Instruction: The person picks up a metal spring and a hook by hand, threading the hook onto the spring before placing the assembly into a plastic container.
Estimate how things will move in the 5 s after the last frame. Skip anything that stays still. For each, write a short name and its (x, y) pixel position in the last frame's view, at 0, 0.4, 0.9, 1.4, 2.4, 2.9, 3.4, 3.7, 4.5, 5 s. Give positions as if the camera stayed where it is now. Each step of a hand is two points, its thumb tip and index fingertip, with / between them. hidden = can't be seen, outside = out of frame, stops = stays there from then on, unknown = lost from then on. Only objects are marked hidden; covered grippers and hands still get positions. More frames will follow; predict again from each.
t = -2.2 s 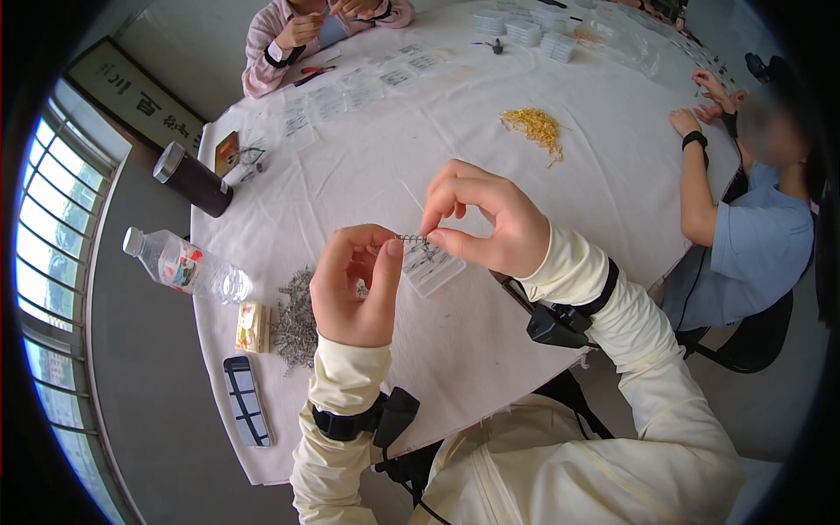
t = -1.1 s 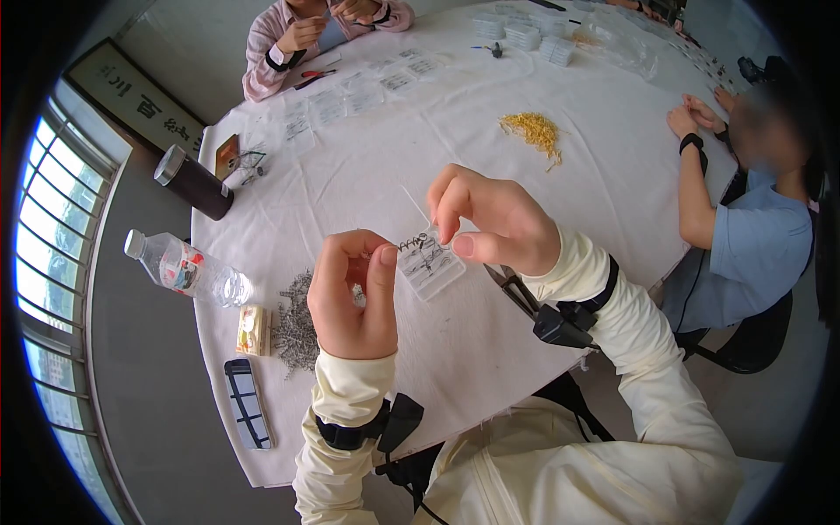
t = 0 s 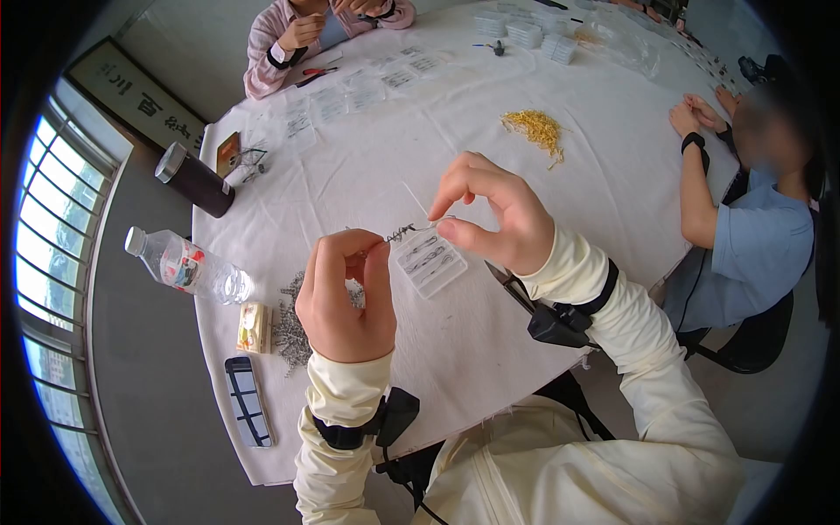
metal spring and hook assembly: (400, 234) (411, 240) (406, 239) (411, 244) (402, 244) (407, 245) (418, 255) (405, 230) (425, 237) (419, 243)
left hand: (371, 248)/(368, 244) (386, 251)/(383, 249) (383, 251)/(386, 240) (377, 245)/(385, 240) (370, 244)/(373, 243) (378, 246)/(381, 246) (393, 250)/(403, 253) (385, 247)/(394, 236) (392, 246)/(388, 235) (417, 255)/(411, 248)
right hand: (441, 236)/(443, 222) (433, 238)/(428, 226) (436, 230)/(439, 226) (420, 260)/(417, 243) (428, 254)/(431, 241) (429, 247)/(429, 235) (430, 246)/(429, 239) (439, 233)/(432, 224) (443, 229)/(444, 222) (437, 240)/(436, 234)

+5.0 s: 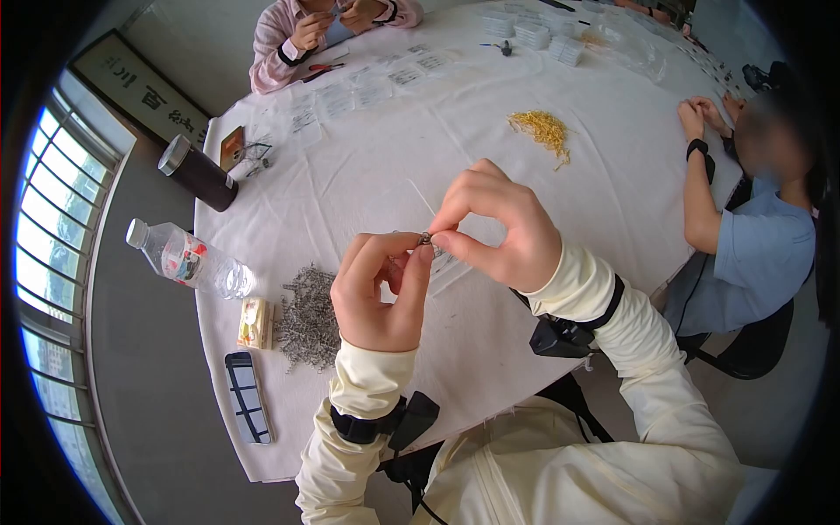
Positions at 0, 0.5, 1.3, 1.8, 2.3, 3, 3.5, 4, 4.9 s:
metal spring and hook assembly: (427, 240) (432, 244) (497, 179) (482, 167) stops
small metal spring: hidden hidden hidden (372, 245) (384, 251) (385, 251) (394, 253) (403, 258) (416, 256)
small metal fishing hook: hidden hidden hidden hidden hidden hidden (428, 264) (433, 255) (464, 241)
left hand: (425, 252)/(418, 245) (423, 253)/(416, 247) (368, 257)/(385, 238) (376, 259)/(370, 231) (389, 257)/(378, 242) (387, 258)/(383, 241) (395, 260)/(393, 243) (408, 263)/(397, 249) (417, 266)/(409, 250)
right hand: (445, 238)/(445, 232) (451, 230)/(442, 223) (498, 162)/(501, 164) (473, 134)/(475, 132) (443, 242)/(439, 238) (440, 283)/(433, 281) (439, 262)/(437, 254) (441, 250)/(441, 232) (468, 220)/(479, 191)

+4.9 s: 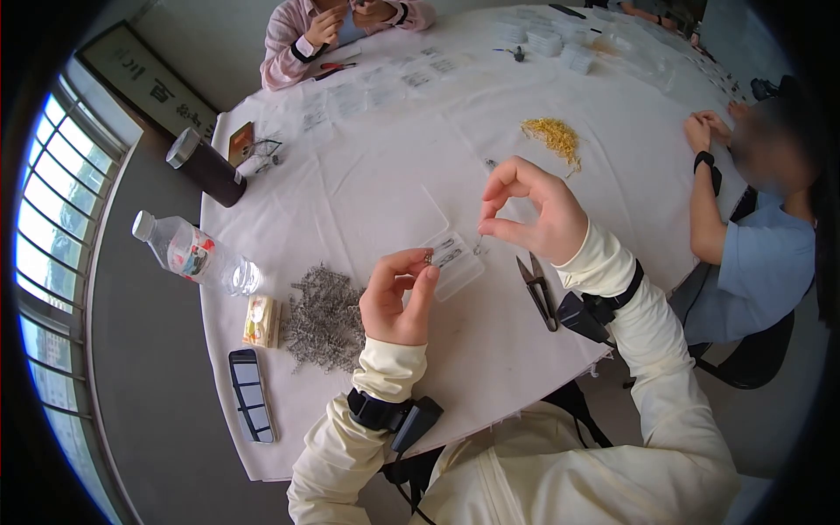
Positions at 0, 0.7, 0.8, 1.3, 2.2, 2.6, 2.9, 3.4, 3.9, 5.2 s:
small metal spring: (429, 259) (441, 266) (443, 265) (451, 269) (454, 271) (454, 273) (455, 276) (460, 282) (459, 282) (453, 281)
small metal fishing hook: (479, 245) (463, 282) (465, 283) (463, 288) (463, 281) (462, 286) (458, 276) (464, 286) hidden hidden
left hand: (430, 269)/(423, 253) (445, 277)/(435, 260) (446, 277)/(438, 261) (446, 278)/(445, 262) (448, 279)/(449, 266) (449, 282)/(451, 264) (450, 284)/(452, 269) (454, 286)/(450, 283) (452, 284)/(451, 283) (447, 281)/(443, 278)
right hand: (483, 225)/(495, 197) (462, 271)/(488, 241) (463, 271)/(493, 242) (463, 281)/(500, 247) (465, 270)/(463, 261) (465, 260)/(464, 257) (464, 261)/(462, 257) (464, 274)/(464, 268) (469, 270)/(464, 263) (464, 267)/(465, 263)

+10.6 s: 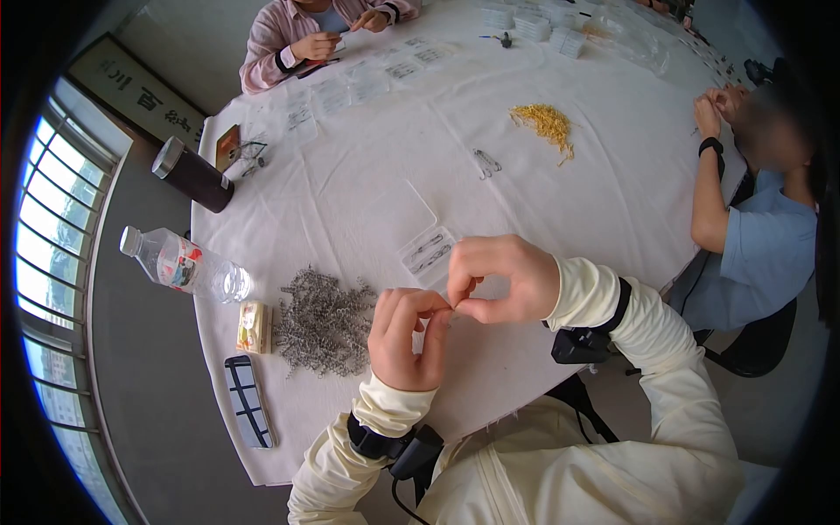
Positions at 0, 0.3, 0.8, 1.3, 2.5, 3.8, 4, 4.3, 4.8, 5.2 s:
small metal spring: hidden hidden hidden (393, 299) (407, 293) (410, 287) (410, 288) (407, 288) (415, 294) (413, 294)
left hand: (442, 311)/(440, 305) (436, 308)/(434, 304) (434, 308)/(434, 301) (374, 279)/(377, 279) (386, 283)/(394, 284) (381, 279)/(393, 284) (384, 280)/(396, 283) (378, 282)/(393, 283) (387, 287)/(402, 290) (386, 285)/(403, 289)
right hand: (466, 309)/(465, 303) (456, 306)/(453, 301) (455, 300)/(453, 297) (470, 248)/(476, 244) (431, 301)/(426, 292) (466, 256)/(450, 198) (505, 212)/(490, 162) (445, 299)/(435, 294) stops

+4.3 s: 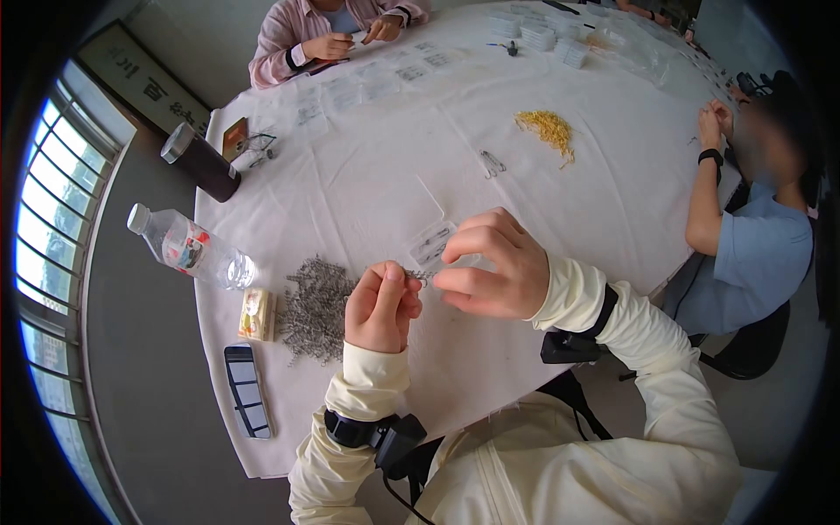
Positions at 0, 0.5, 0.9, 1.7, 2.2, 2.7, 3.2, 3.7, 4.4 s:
small metal spring: (417, 274) (426, 280) (424, 279) (424, 277) (421, 277) (427, 304) (425, 306) (429, 294) (435, 278)
small metal fishing hook: (425, 278) (432, 282) (430, 282) (432, 278) (433, 275) stops
left hand: (390, 267)/(404, 270) (398, 272)/(413, 276) (398, 271)/(414, 275) (404, 271)/(407, 269) (400, 273)/(407, 275) (413, 278)/(414, 278) (414, 280)/(412, 279) (417, 279)/(414, 280) (423, 283)/(422, 280)
right hand: (455, 285)/(448, 277) (446, 290)/(449, 287) (451, 287)/(450, 283) (442, 282)/(444, 272) (445, 277)/(444, 266) (452, 271)/(444, 250) (448, 266)/(444, 259) (452, 270)/(446, 262) (450, 277)/(449, 269)

